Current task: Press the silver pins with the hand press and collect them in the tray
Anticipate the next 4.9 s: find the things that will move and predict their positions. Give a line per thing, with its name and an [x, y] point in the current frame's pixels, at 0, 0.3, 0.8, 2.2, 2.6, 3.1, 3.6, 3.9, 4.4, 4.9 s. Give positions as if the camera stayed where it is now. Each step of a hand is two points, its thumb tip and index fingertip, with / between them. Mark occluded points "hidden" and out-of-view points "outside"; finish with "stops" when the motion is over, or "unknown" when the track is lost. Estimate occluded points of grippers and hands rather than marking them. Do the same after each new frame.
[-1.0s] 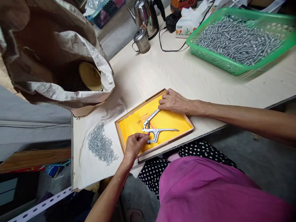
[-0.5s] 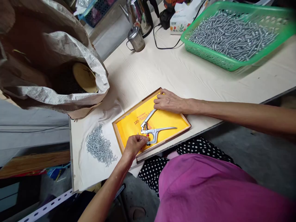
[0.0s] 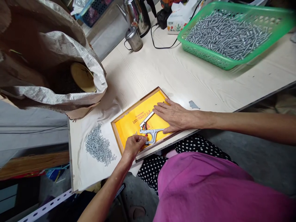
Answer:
small silver pin: hidden hidden hidden hidden hidden [128, 138] [134, 136] [140, 137] [141, 139] [142, 139]
left hand: [149, 138]/[146, 142] [149, 138]/[146, 142] [159, 131]/[156, 116] [106, 142]/[107, 144] [105, 142]/[107, 142] [125, 138]/[125, 139] [133, 137]/[134, 140] [138, 137]/[138, 141] [141, 139]/[140, 143] [144, 139]/[141, 142]
right hand: [162, 131]/[153, 112] [162, 130]/[156, 115] [161, 130]/[152, 117] [156, 109]/[156, 112] stops

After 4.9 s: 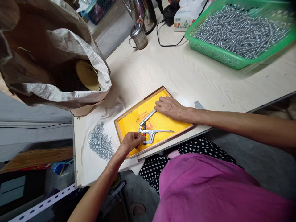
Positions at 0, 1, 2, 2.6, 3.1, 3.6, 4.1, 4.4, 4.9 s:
silver plier-style hand press: [150, 129] [151, 131] [152, 132] [159, 128] [158, 123] [145, 120] [158, 124] [156, 127] [154, 131]
left hand: [146, 138]/[144, 142] [146, 139]/[144, 145] [147, 140]/[145, 145] [161, 128]/[158, 116] [159, 123]/[155, 118] [160, 130]/[160, 130] [140, 136]/[137, 131] [128, 131]/[129, 129] [109, 139]/[113, 140]
right hand: [159, 108]/[158, 110] [166, 131]/[155, 115] [163, 131]/[161, 120] [163, 129]/[162, 117] [159, 121]/[160, 117] [156, 106]/[158, 107] [166, 101]/[166, 104] [167, 104]/[167, 107] [160, 112]/[161, 112]

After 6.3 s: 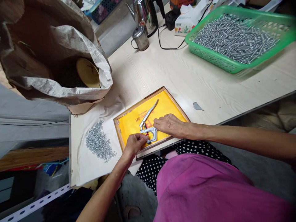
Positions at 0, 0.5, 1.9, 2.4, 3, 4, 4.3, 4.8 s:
silver plier-style hand press: [150, 127] hidden [153, 127] [159, 124] [160, 125] [150, 128] [150, 128] [146, 126]
left hand: [151, 136]/[147, 141] [152, 137]/[147, 142] [154, 133]/[149, 127] [159, 126]/[160, 117] [160, 128]/[161, 124] [105, 141]/[109, 141] [106, 138]/[106, 139] [105, 147]/[107, 141]

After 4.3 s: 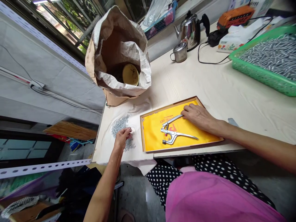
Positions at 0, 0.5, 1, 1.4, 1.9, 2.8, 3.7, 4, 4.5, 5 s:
small silver pin: [131, 130] [134, 131] [121, 137] [154, 136] [167, 137] [169, 138] [170, 139] [170, 139] [169, 140] hidden
left hand: [132, 128]/[131, 130] [134, 133]/[135, 130] [121, 137]/[122, 137] [155, 136]/[154, 137] [168, 135]/[165, 139] [174, 137]/[168, 142] [174, 137]/[166, 143] [175, 136]/[166, 143] [174, 137]/[166, 144] [175, 133]/[171, 127]
right hand: [183, 114]/[183, 116] [133, 133]/[137, 137] [132, 138]/[129, 136] [176, 133]/[178, 131] [187, 128]/[187, 131] [188, 130]/[185, 132] [182, 130]/[183, 118] [183, 131]/[182, 117] [183, 132]/[182, 117] [182, 131]/[183, 121]

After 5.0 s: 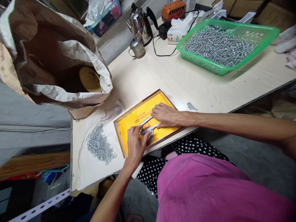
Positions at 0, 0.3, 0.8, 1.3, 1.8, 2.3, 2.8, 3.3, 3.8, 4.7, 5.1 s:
silver plier-style hand press: [149, 127] [151, 125] [151, 124] [141, 128] [140, 114] [144, 119] [147, 129] [148, 129] [147, 129] [148, 123] [148, 123]
left hand: [149, 131]/[144, 127] [153, 125]/[149, 115] [153, 124]/[152, 124] [131, 122]/[128, 122] [147, 139]/[143, 136] [133, 134]/[135, 134] [108, 145]/[108, 147] [107, 147]/[109, 145] [108, 147]/[112, 147] [144, 132]/[142, 136] [148, 131]/[145, 136]
right hand: [155, 127]/[154, 118] [152, 126]/[149, 116] [153, 121]/[154, 121] [148, 123]/[148, 125] [150, 113]/[151, 114] [155, 119]/[156, 120] [156, 128]/[159, 129] [154, 125]/[156, 125] [153, 124]/[156, 124] [157, 119]/[159, 120] [157, 119]/[158, 120]

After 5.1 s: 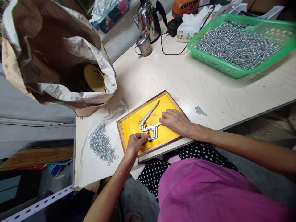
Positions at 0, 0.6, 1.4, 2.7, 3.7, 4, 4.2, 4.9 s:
silver plier-style hand press: [152, 125] [153, 126] [154, 128] [160, 128] [144, 136] [149, 131] [153, 127] [154, 127]
small silver pin: hidden hidden hidden hidden hidden hidden [109, 139] [148, 136]
left hand: [152, 134]/[148, 139] [154, 136]/[149, 139] [157, 138]/[150, 143] [160, 130]/[159, 122] [110, 141]/[113, 140] [108, 142]/[111, 142] [108, 143]/[111, 142] [150, 136]/[148, 137]
right hand: [162, 122]/[163, 123] [156, 111]/[152, 109] [162, 127]/[153, 113] [163, 128]/[161, 121] [150, 115]/[153, 118] unknown

